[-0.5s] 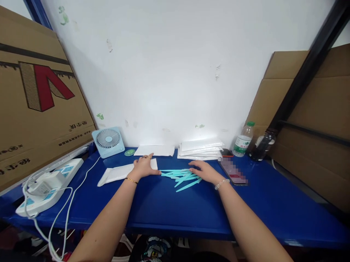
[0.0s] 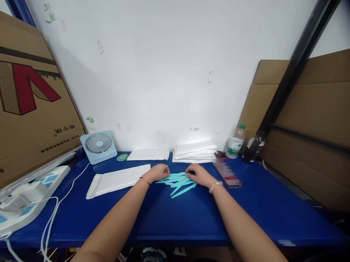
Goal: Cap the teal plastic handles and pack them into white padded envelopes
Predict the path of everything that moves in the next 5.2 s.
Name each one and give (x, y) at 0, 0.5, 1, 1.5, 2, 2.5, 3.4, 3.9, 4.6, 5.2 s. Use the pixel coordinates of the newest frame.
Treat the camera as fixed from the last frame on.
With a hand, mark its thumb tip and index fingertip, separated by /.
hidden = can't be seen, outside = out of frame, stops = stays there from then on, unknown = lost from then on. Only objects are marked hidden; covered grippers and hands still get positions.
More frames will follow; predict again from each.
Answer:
left hand: (168, 171)/(166, 168) (169, 167)/(165, 166) (175, 176)/(174, 176) (169, 170)/(168, 169) (175, 173)/(175, 175) (176, 175)/(174, 175) (168, 182)/(165, 180) (171, 172)/(169, 169) (170, 171)/(168, 170) (179, 176)/(177, 179)
right hand: (187, 175)/(185, 173) (194, 165)/(193, 167) (186, 175)/(187, 175) (197, 170)/(198, 171) (193, 174)/(194, 175) (189, 183)/(189, 180) (184, 174)/(187, 177) (193, 164)/(196, 170) (192, 167)/(194, 172) (188, 179)/(192, 179)

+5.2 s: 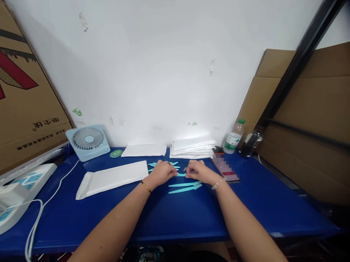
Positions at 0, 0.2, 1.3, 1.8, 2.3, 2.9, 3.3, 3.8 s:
teal plastic handle: (184, 189) (184, 189) (183, 191) (179, 171) (169, 162) (173, 162) (174, 167) (173, 192)
left hand: (177, 172)/(174, 176) (169, 165)/(167, 168) (174, 173)/(173, 170) (175, 170)/(175, 171) (171, 163)/(170, 166) (173, 163)/(172, 170) (175, 168)/(173, 175) (163, 170)/(162, 172)
right hand: (187, 176)/(190, 175) (192, 169)/(195, 169) (197, 190)/(198, 184) (192, 172)/(194, 173) (194, 160)/(197, 163) (195, 154)/(195, 157) (187, 162)/(187, 165) (197, 177)/(195, 175)

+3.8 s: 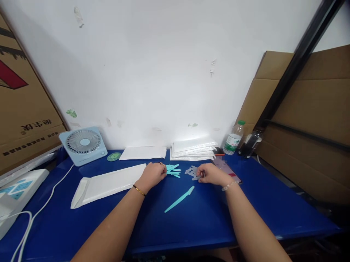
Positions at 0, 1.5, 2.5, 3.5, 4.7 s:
teal plastic handle: (168, 168) (172, 167) (181, 200) stops
left hand: (164, 173)/(163, 175) (171, 165)/(166, 173) (168, 170)/(168, 172) (173, 172)/(172, 171) (175, 175)/(175, 167)
right hand: (199, 180)/(197, 177) (193, 163)/(190, 163) (193, 174)/(191, 175) (189, 168)/(186, 168) (187, 169)/(186, 171)

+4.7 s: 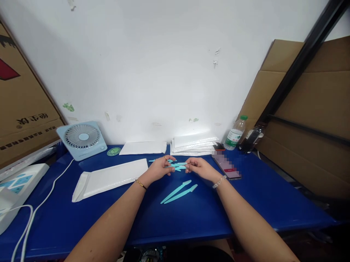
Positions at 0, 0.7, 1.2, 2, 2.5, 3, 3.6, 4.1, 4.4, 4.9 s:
teal plastic handle: (175, 165) (175, 180) (175, 180) (175, 180) (175, 180) (175, 180) hidden hidden hidden hidden
teal plastic handle: hidden (169, 166) (173, 165) (175, 166) (176, 183) (176, 183) hidden hidden hidden hidden
teal plastic handle: hidden hidden hidden hidden (169, 168) (172, 166) (174, 164) (177, 167) (176, 176) (176, 176)
left hand: (175, 169)/(176, 162) (169, 168)/(170, 167) (172, 166)/(171, 166) (174, 167)/(173, 167) (171, 169)/(172, 167) (170, 166)/(169, 167) (174, 165)/(173, 166) (176, 168)/(175, 169) (170, 166)/(168, 164) (167, 162)/(165, 166)
right hand: (187, 164)/(186, 166) (198, 170)/(196, 171) (191, 165)/(190, 165) (189, 166)/(188, 167) (204, 164)/(200, 163) (199, 174)/(199, 173) (193, 170)/(194, 170) (187, 168)/(187, 169) (196, 164)/(194, 164) (191, 162)/(191, 165)

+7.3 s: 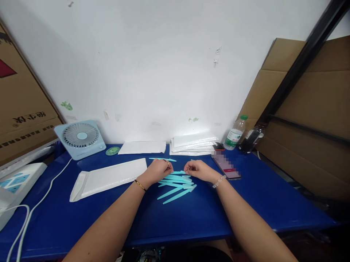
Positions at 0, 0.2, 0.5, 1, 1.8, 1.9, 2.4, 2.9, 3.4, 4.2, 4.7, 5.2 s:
white padded envelope: (109, 178) (109, 178) (109, 178) (109, 178) (109, 178) (109, 178) (109, 178) (109, 178) (109, 178) (109, 180) (151, 162) (180, 180)
bunch of teal plastic handles: hidden hidden hidden hidden hidden hidden (179, 181) (177, 175) (189, 169) (222, 198) (213, 195) (214, 186)
teal plastic handle: (163, 159) (164, 159) (166, 164) (168, 163) (173, 163) (173, 164) hidden hidden hidden hidden hidden hidden
left hand: (173, 168)/(171, 172) (166, 163)/(167, 160) (162, 163)/(162, 164) (164, 160)/(164, 164) (168, 159)/(168, 164) (170, 160)/(169, 165) (176, 193)/(177, 170) (172, 179)/(174, 177) (193, 175)/(191, 176) (144, 182)/(139, 164) (146, 159)/(144, 159) (174, 202)/(169, 162)
right hand: (187, 170)/(186, 171) (198, 160)/(196, 160) (195, 164)/(194, 164) (190, 164)/(188, 165) (187, 161)/(186, 162) (186, 163)/(185, 164) (188, 170)/(184, 165) (182, 179)/(178, 175) (190, 155)/(180, 152) (217, 182)/(216, 185) (201, 186)/(197, 178) (200, 179)/(209, 184)

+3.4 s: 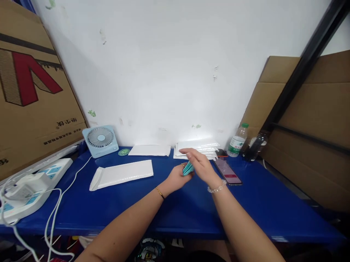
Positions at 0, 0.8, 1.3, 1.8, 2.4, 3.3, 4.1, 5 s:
white padded envelope: (122, 174) (121, 175) (156, 162) (179, 177) (177, 177) (174, 165) (171, 181) (192, 142)
bunch of teal plastic handles: (188, 169) (215, 195) (208, 193) (210, 186) (236, 170) hidden hidden hidden
left hand: (193, 175)/(190, 176) (149, 179)/(146, 163) (152, 159)/(150, 158) (174, 197)/(170, 161) (180, 185)/(184, 172) (180, 177)/(178, 157) (187, 190)/(190, 177) (146, 149)/(143, 148)
right hand: (188, 156)/(180, 153) (211, 181)/(210, 183) (197, 183)/(195, 177) (197, 178)/(206, 183) (226, 160)/(225, 163) (191, 147)/(188, 143) (183, 166)/(182, 159) (207, 135)/(207, 138)

